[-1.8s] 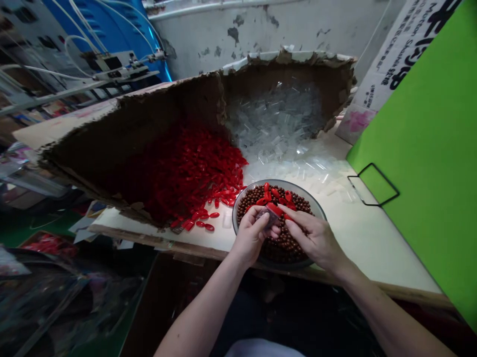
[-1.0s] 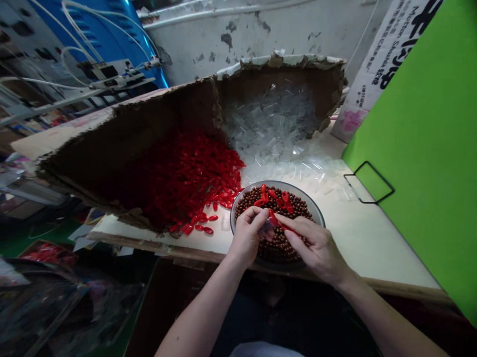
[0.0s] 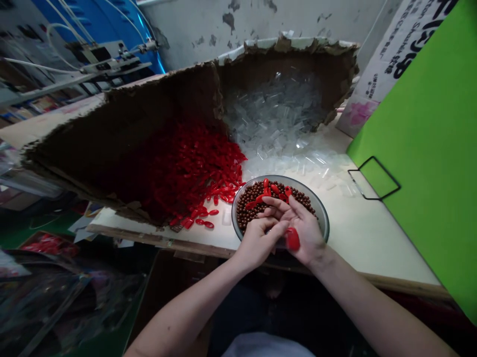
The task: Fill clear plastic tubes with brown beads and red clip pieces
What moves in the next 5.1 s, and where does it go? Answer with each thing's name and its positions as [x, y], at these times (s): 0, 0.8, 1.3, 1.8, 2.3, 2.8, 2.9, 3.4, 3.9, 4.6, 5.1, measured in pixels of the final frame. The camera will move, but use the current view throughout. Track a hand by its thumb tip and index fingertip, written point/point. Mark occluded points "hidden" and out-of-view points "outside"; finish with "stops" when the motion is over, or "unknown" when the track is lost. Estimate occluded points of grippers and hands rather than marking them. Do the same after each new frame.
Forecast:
clear plastic tube: [283, 238] [226, 241] [214, 267] hidden hidden hidden hidden hidden hidden hidden hidden
red plastic clip cap: [293, 239] [236, 234] [220, 258] hidden hidden hidden hidden hidden hidden hidden hidden
clear plastic tube: hidden hidden hidden hidden [313, 196] [271, 214] [280, 212] [280, 215] [279, 218] [281, 207] [282, 209]
left hand: [287, 226]/[286, 240] [228, 234]/[228, 227] [213, 262]/[216, 248] unknown
right hand: [289, 197]/[263, 204] [240, 245]/[228, 223] [248, 261]/[235, 232] [334, 188]/[333, 185] [308, 195]/[306, 189] [268, 221]/[264, 211] [278, 216]/[274, 208] [285, 222]/[281, 225] [281, 224]/[279, 217] [287, 216]/[283, 197] [292, 215]/[290, 201]

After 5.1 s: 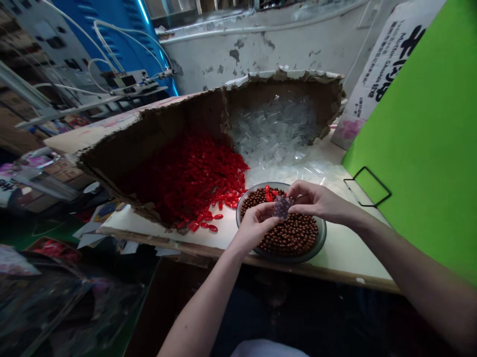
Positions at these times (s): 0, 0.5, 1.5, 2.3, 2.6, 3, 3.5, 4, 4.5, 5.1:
clear plastic tube: [282, 206] [277, 211] [271, 210] [265, 206] [267, 205] [269, 207] [277, 216] [275, 220] [276, 219] hidden
red plastic clip cap: hidden hidden hidden hidden hidden [286, 199] [285, 210] [284, 217] [281, 207] [299, 231]
left hand: [284, 220]/[285, 206] [276, 221]/[278, 209] [275, 219]/[275, 210] [271, 213]/[268, 201] [272, 213]/[268, 201] [269, 208]/[270, 202] [278, 214]/[281, 214] [278, 219]/[282, 219] [278, 212]/[277, 214] [293, 223]/[294, 237]
right hand: [291, 210]/[289, 199] [289, 213]/[283, 201] [276, 210]/[273, 207] [269, 198]/[272, 198] [269, 197]/[272, 197] [292, 196]/[289, 191] [284, 208]/[279, 206] [281, 215]/[277, 212] [308, 207]/[301, 195] [297, 187]/[269, 193]

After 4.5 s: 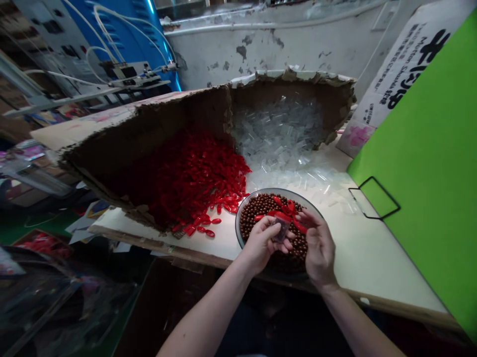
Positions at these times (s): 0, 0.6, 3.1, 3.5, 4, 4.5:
red plastic clip cap: [285, 219] [306, 249] hidden hidden hidden hidden
left hand: [282, 225]/[280, 226] [299, 239]/[298, 253] [255, 226]/[261, 219] [262, 224]/[267, 215] [261, 228]/[269, 223] [257, 228]/[269, 220]
right hand: [315, 222]/[308, 207] [305, 201]/[273, 204] [316, 207]/[316, 204] [328, 205]/[325, 202] [295, 228]/[294, 232] [279, 230]/[276, 225]

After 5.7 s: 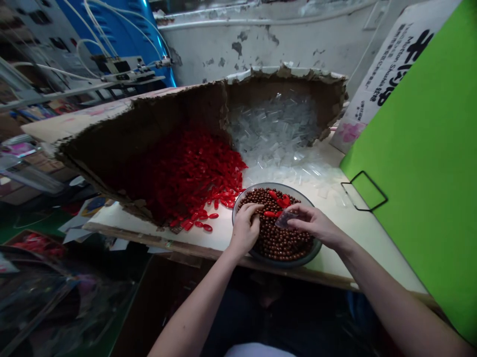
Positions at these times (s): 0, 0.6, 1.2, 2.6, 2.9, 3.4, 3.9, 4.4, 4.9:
clear plastic tube: [284, 219] [281, 214] [269, 214] [272, 215] [276, 223] [275, 223] [278, 220] [282, 213] [288, 220]
red plastic clip cap: [272, 214] hidden hidden [285, 215] [287, 218] [282, 215] [279, 208] [283, 202] [295, 209]
left hand: [258, 215]/[266, 207] [281, 225]/[280, 207] [272, 226]/[271, 209] [271, 219]/[271, 213] [277, 225]/[279, 219] [277, 226]/[280, 219] [283, 220]/[283, 217] [281, 226]/[284, 211] [290, 222]/[295, 218]
right hand: [289, 220]/[285, 212] [291, 219]/[284, 202] [282, 213]/[277, 208] [290, 217]/[283, 206] [284, 216]/[281, 213] [282, 217]/[279, 214] [283, 210]/[278, 206] [317, 175]/[291, 175] [278, 170]/[256, 194]

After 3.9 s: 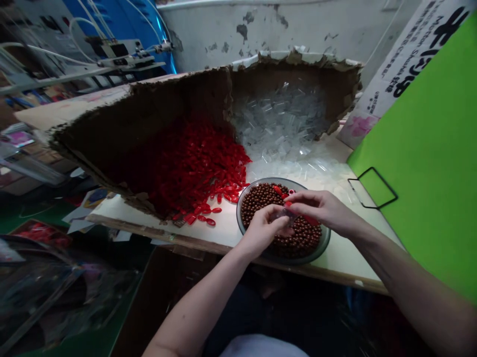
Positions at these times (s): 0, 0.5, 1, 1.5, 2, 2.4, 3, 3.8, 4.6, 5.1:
clear plastic tube: [286, 217] [291, 210] [298, 218] [300, 216] [301, 213] [299, 212] [293, 212] [281, 226] hidden hidden
red plastic clip cap: [288, 205] [294, 198] [307, 207] [309, 202] [308, 198] [306, 198] [301, 201] [291, 220] hidden hidden
left hand: [292, 217]/[291, 214] [290, 224]/[293, 208] [300, 220]/[304, 215] [305, 231]/[308, 211] [307, 230]/[309, 209] [305, 230]/[307, 210] [295, 215]/[297, 209] [278, 211]/[279, 226] unknown
right hand: [292, 207]/[286, 203] [332, 171]/[303, 170] [289, 165]/[264, 190] [292, 157]/[266, 182] [289, 152]/[263, 180] [286, 153]/[262, 181] [282, 159]/[260, 182] [307, 174]/[282, 182] [324, 188]/[330, 185] [323, 183]/[330, 184]

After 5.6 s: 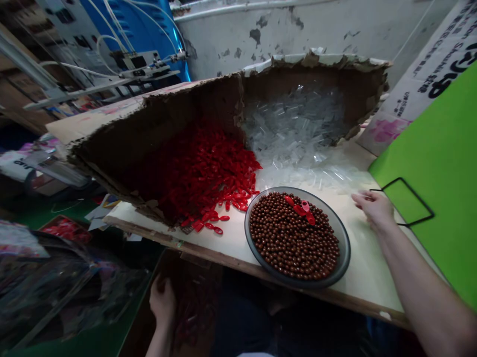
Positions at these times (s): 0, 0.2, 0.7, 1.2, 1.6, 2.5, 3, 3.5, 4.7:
clear plastic tube: [363, 196] [325, 216] [310, 223] [293, 231] [296, 230] [297, 226] [293, 220] [283, 216] [287, 224]
red plastic clip cap: hidden hidden hidden hidden hidden hidden hidden [296, 206] [300, 224]
left hand: [175, 270]/[172, 265] [207, 246]/[202, 235] [270, 226]/[275, 211] [268, 225]/[274, 212] [277, 226]/[279, 212] [296, 241]/[296, 218] [297, 225]/[295, 222] [286, 221]/[285, 217] [290, 226]/[293, 221]
right hand: [351, 193]/[350, 191] [330, 219]/[325, 209] [303, 235]/[296, 239] [296, 236]/[293, 225] [300, 235]/[295, 225] [309, 228]/[297, 215] [305, 226]/[295, 215] [306, 216]/[310, 207] [306, 223]/[296, 214]

